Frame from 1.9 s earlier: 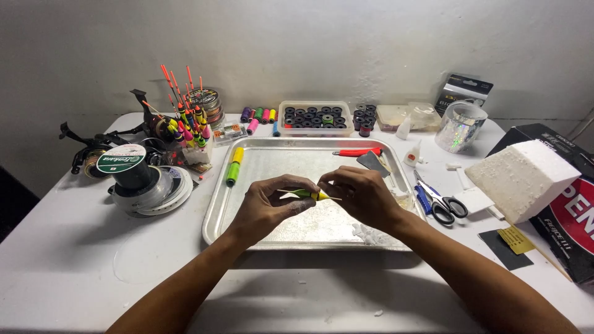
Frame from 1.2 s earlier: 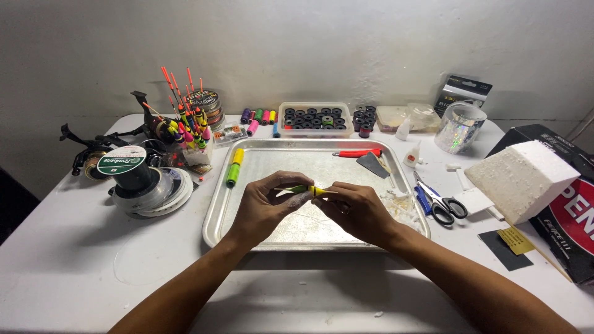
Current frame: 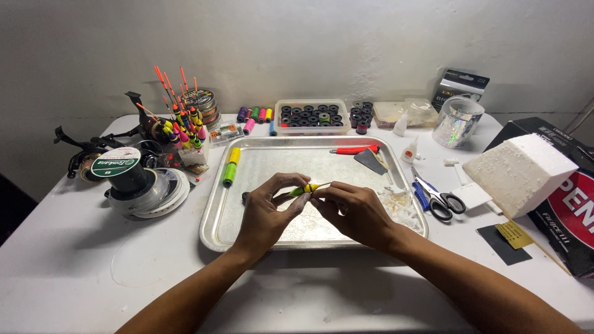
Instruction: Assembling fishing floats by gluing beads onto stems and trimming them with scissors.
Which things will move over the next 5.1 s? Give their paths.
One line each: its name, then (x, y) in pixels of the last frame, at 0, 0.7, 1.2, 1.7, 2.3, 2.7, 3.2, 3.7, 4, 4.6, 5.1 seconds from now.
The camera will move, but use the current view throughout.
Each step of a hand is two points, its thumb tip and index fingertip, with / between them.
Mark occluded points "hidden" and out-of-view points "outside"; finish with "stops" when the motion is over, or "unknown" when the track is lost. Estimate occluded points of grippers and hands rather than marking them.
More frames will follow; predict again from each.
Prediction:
yellow and green fishing float: (305, 189) (305, 189) (303, 184) (302, 188) (297, 187) (300, 188) (298, 190) (296, 185) (295, 186) (294, 183) (292, 182)
left hand: (311, 196)/(307, 186) (308, 198)/(310, 182) (305, 190)/(306, 173) (307, 194)/(309, 176) (296, 185)/(312, 178) (298, 192)/(311, 174) (305, 197)/(308, 181) (293, 184)/(309, 174) (299, 191)/(304, 177) (293, 185)/(306, 172) (289, 180)/(305, 170)
right hand: (316, 202)/(309, 199) (319, 202)/(311, 199) (322, 195)/(314, 189) (321, 196)/(314, 191) (321, 200)/(315, 195) (322, 198)/(315, 194) (323, 198)/(316, 193) (325, 195)/(319, 191) stops

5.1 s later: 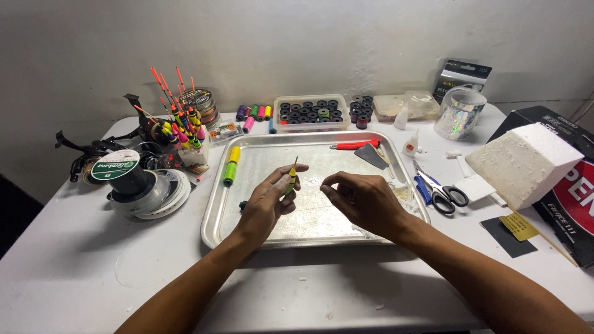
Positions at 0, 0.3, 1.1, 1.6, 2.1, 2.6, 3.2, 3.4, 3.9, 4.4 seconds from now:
yellow and green fishing float: (291, 179) (289, 177) (293, 178) (306, 179) (312, 183) stops
left hand: (288, 177)/(304, 167) (289, 179)/(302, 166) (291, 180)/(303, 168) (312, 183)/(318, 168) (309, 187)/(320, 173) (308, 186)/(322, 175) (317, 194)/(322, 178) (317, 194)/(322, 178) (311, 190)/(323, 174) (314, 194)/(320, 177)
right hand: (328, 190)/(323, 187) (327, 189)/(323, 187) (330, 189)/(326, 187) (335, 188)/(331, 185) (339, 192)/(335, 189) (336, 196)/(332, 192) stops

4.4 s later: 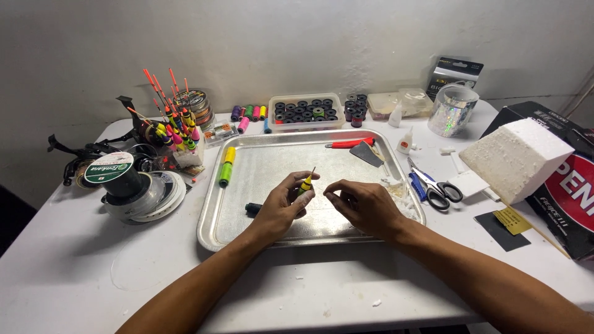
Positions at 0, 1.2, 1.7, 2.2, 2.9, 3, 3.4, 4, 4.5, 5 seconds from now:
yellow and green fishing float: (305, 186) (304, 185) (306, 184) (308, 186) (316, 197) (317, 198) (319, 201) (318, 201) (318, 201) (315, 194)
left hand: (309, 194)/(315, 176) (308, 194)/(313, 176) (302, 188)/(315, 170) (307, 190)/(309, 176) (320, 194)/(321, 191) (320, 194)/(322, 191) (321, 197)/(324, 195) (319, 197)/(324, 195) (318, 199)/(323, 195) (309, 191)/(320, 186)

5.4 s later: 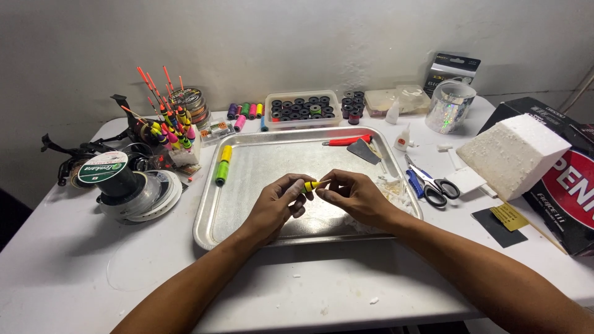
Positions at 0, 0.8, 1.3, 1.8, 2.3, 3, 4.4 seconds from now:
left hand: (301, 181)/(314, 180) (303, 184)/(310, 172) (303, 186)/(309, 173) (306, 186)/(312, 172) (309, 191)/(310, 172) stops
right hand: (319, 193)/(317, 190) (318, 187)/(315, 175) (314, 183)/(314, 176) (314, 180)/(315, 177) (313, 183)/(313, 178) (319, 184)/(319, 178) (326, 184)/(323, 182)

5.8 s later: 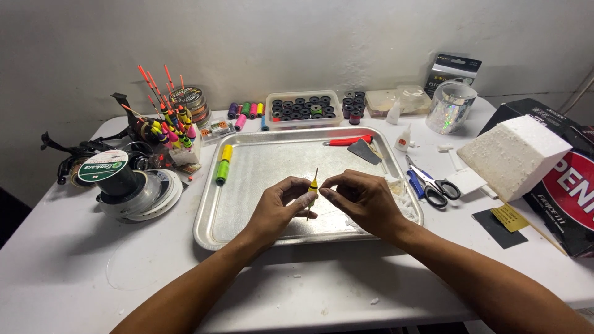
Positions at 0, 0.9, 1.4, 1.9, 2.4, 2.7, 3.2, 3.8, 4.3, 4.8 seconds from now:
yellow and green fishing float: (313, 190) (313, 191) (311, 192) (307, 193) (306, 191) (308, 187) (312, 187) (309, 184) (302, 180) (302, 185)
left hand: (317, 195)/(315, 186) (320, 199)/(318, 186) (321, 201)/(314, 187) (322, 202)/(308, 186) (312, 195)/(304, 189) (319, 199)/(309, 177) (303, 185)/(314, 177) (312, 191)/(311, 177) (306, 184)/(305, 172) (307, 190)/(303, 180)
right hand: (324, 191)/(320, 186) (323, 193)/(320, 188) (322, 194)/(318, 189) (319, 193)/(316, 190) (311, 192)/(314, 189) (313, 189)/(316, 182) (318, 190)/(319, 184) (319, 191)/(316, 184) (320, 189)/(315, 184) (324, 201)/(317, 198)

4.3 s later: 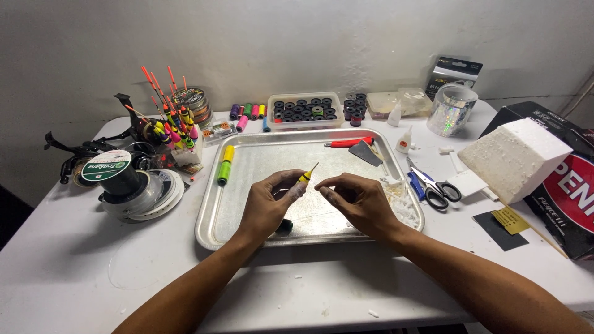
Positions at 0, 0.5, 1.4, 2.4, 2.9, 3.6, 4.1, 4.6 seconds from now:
yellow and green fishing float: (303, 180) (303, 185) (315, 205) (301, 186) (308, 195) (313, 203) (303, 187) (305, 188)
left hand: (307, 185)/(306, 173) (308, 191)/(304, 180) (317, 210)/(320, 198) (304, 189)/(305, 178) (309, 198)/(312, 190) (310, 201)/(316, 197) (298, 185)/(305, 182) (306, 189)/(306, 182)
right hand: (321, 189)/(316, 185) (324, 202)/(318, 198) (331, 179)/(327, 176) (321, 211)/(318, 211) (333, 184)/(328, 181) (328, 186)/(323, 183) (317, 206)/(312, 205) (321, 206)/(316, 204)

